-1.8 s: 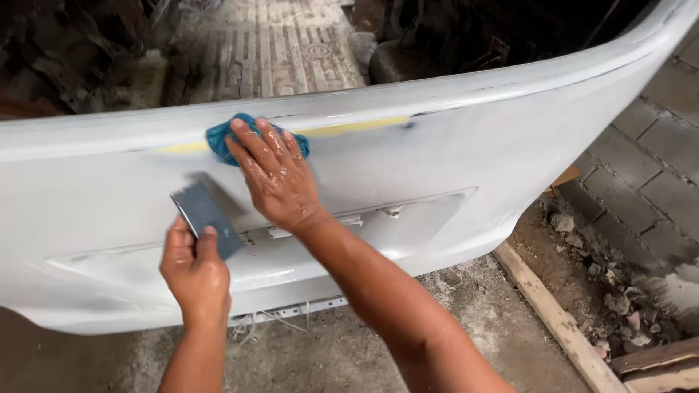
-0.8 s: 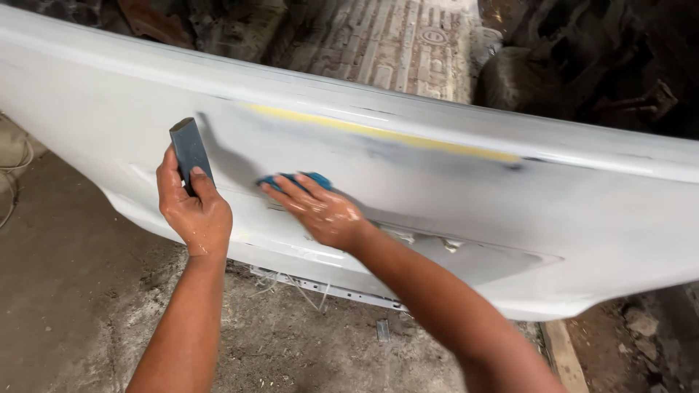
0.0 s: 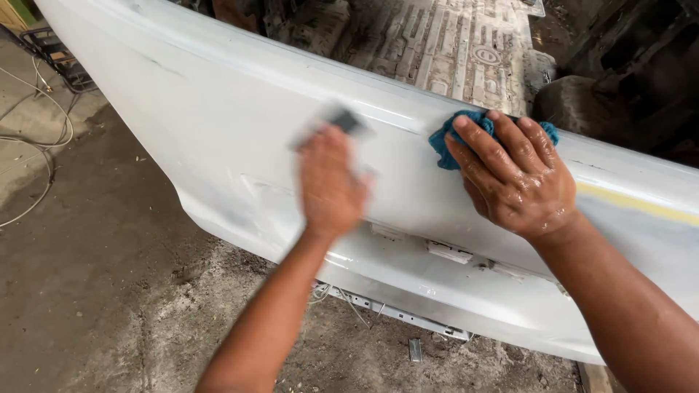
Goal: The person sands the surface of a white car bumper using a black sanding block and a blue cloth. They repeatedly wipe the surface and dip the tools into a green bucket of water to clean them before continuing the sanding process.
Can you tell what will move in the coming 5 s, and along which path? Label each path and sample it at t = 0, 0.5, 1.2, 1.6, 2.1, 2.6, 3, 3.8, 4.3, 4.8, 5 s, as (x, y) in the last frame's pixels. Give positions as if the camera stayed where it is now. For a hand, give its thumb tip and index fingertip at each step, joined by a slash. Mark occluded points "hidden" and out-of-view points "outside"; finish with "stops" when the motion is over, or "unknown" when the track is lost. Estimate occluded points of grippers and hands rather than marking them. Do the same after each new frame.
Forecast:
black sanding block: (331, 129) (239, 104) (371, 140) (364, 120) (309, 123) (257, 161) (323, 184) (341, 184) (346, 147) (252, 85) (233, 80)
blue cloth: (486, 136) (493, 139) (500, 140) (498, 128) (494, 135) (416, 127) (393, 120) (395, 123) stops
left hand: (370, 172)/(346, 131) (331, 145)/(283, 108) (405, 199)/(396, 148) (394, 172)/(371, 121) (362, 168)/(333, 125) (321, 199)/(291, 162) (345, 222)/(334, 183) (338, 203)/(313, 164) (345, 192)/(344, 142) (291, 133)/(271, 87) (296, 132)/(256, 85)
right hand: (466, 160)/(448, 137) (471, 167)/(461, 135) (482, 160)/(472, 133) (483, 145)/(469, 121) (484, 152)/(473, 125) (392, 154)/(391, 116) (370, 148)/(371, 110) (372, 150)/(372, 114) (376, 149)/(374, 115) (381, 148)/(377, 115) (382, 146)/(380, 116)

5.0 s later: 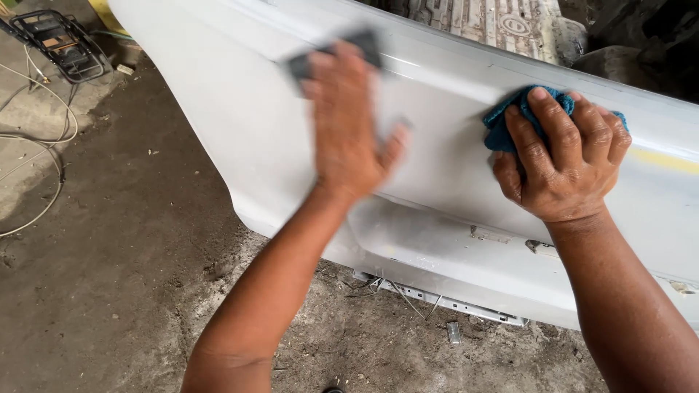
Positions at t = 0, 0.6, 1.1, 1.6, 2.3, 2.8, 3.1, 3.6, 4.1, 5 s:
black sanding block: (333, 60) (363, 180) (338, 132) (305, 100) (605, 110) (629, 178) (683, 237) (653, 196) (602, 176) (656, 185)
blue cloth: (541, 118) (553, 126) (570, 126) (523, 208) outside outside outside (611, 298) (483, 319) (485, 336)
left hand: (400, 126)/(364, 67) (384, 217)/(370, 170) (388, 187)/(369, 143) (387, 161)/(341, 116) (622, 181)/(649, 125) (637, 225)/(662, 187) (673, 278)/outside (638, 231)/(669, 200) (584, 196)/(613, 176) (635, 212)/(662, 185)
right hand: (510, 143)/(515, 108) (519, 154)/(527, 113) (527, 155)/(539, 112) (510, 223)/(502, 202) outside outside outside (639, 298)/(621, 292) (507, 312)/(485, 305) (525, 335)/(489, 324)

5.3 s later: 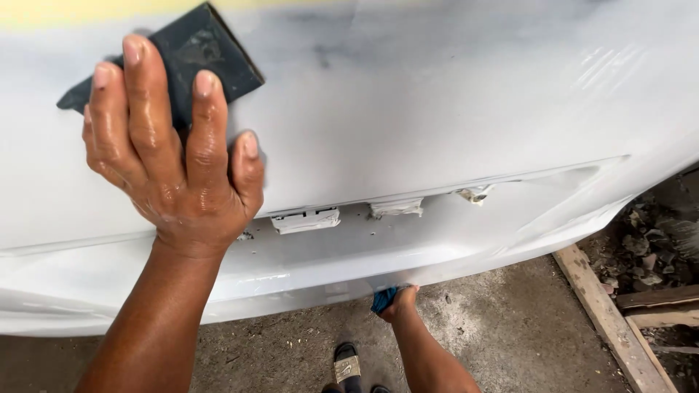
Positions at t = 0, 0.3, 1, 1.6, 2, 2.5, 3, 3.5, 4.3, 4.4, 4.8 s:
black sanding block: (169, 74) (160, 81) (175, 65) (192, 72) (200, 85) (186, 140) (176, 231) (170, 289) (176, 277) stops
blue cloth: (386, 299) (403, 298) (350, 110) outside (352, 68) (331, 101) (237, 307) (240, 302) (421, 243) (344, 245) (386, 251)
white car tailgate panel: (311, 158) (310, 163) (314, 181) stops
left hand: (241, 138)/(210, 78) (251, 151)/(205, 80) (267, 138)/(226, 58) (275, 140)/(242, 69) (256, 141)/(234, 81) (222, 165)/(200, 126) (229, 107)/(231, 100) (182, 302)/(188, 285) (199, 298)/(189, 270) stops
right hand: (419, 287)/(388, 282) (421, 279)/(415, 281) (356, 125)/(377, 52) (338, 6)/outside (344, 106)/(352, 38) (330, 130)/(333, 78) (251, 316)/(232, 305) (250, 310)/(236, 302) (386, 241)/(441, 238) (316, 260)/(349, 241) (395, 268)/(386, 253)

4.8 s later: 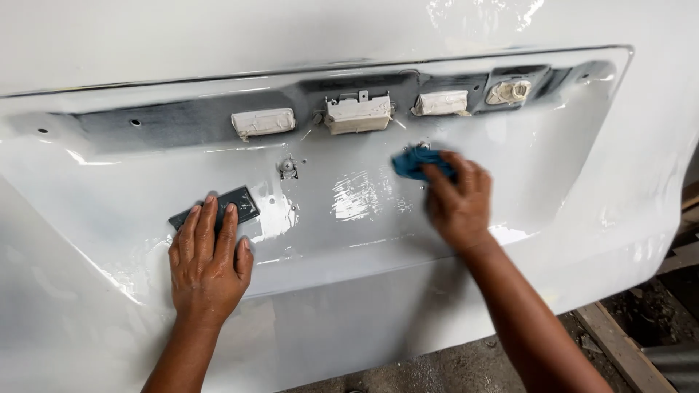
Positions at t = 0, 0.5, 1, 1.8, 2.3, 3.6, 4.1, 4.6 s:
black sanding block: (215, 213) (219, 213) (219, 211) (338, 238) (292, 250) (297, 272) (259, 283) (248, 287)
blue cloth: (422, 164) (400, 138) (423, 179) (458, 177) (438, 190) (423, 194) (427, 190) (310, 220)
left hand: (241, 240)/(232, 208) (247, 242)/(234, 202) (254, 243)/(234, 201) (363, 273)/(333, 221) (318, 283)/(279, 238) (340, 301)/(306, 265) (242, 295)/(183, 289) (265, 325)/(243, 275)
right hand: (431, 184)/(423, 161) (397, 162)/(395, 137) (415, 213)/(412, 193) (434, 208)/(456, 180) (420, 220)/(432, 193) (425, 221)/(421, 205) (428, 214)/(426, 204) (319, 242)/(314, 225)

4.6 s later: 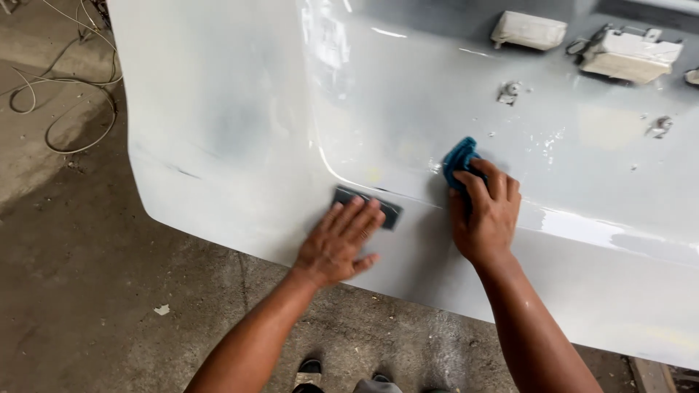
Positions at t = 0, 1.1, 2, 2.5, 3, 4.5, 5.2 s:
black sanding block: (367, 207) (326, 123) (429, 160) (417, 180) (425, 184) outside outside
blue cloth: (461, 166) (418, 157) (484, 172) (446, 159) (406, 159) (206, 15) outside
left hand: (372, 246)/(365, 195) (360, 191)/(350, 135) (435, 222)/(442, 156) (426, 213)/(421, 167) (391, 172)/(408, 142) (221, 46)/(225, 11) outside
right hand: (459, 190)/(464, 172) (415, 186)/(416, 168) (497, 172)/(498, 164) (450, 164)/(461, 150) (430, 188)/(435, 164) (302, 25)/outside outside

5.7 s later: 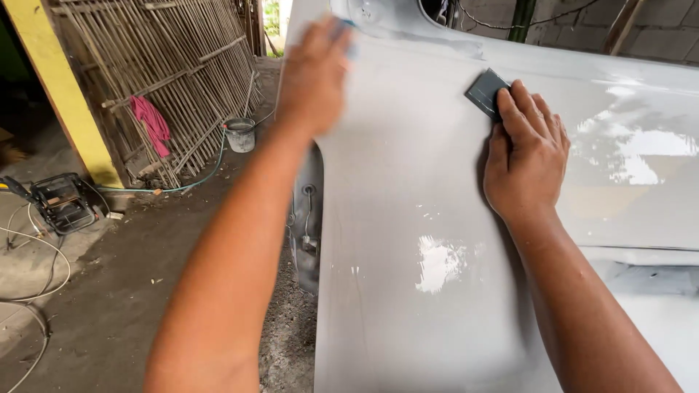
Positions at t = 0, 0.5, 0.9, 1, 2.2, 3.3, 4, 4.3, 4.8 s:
black sanding block: (497, 98) (477, 113) (485, 105) (480, 103) outside outside outside outside outside
blue cloth: (342, 37) (376, 109) (393, 181) (396, 218) outside outside outside outside outside
left hand: (353, 71)/(360, 39) (377, 146)/(393, 121) (400, 226)/(423, 204) (398, 264)/(425, 242) outside outside outside outside outside
right hand: (506, 132)/(507, 94) (485, 140)/(480, 108) (474, 142)/(481, 100) (468, 145)/(478, 99) outside outside outside outside outside

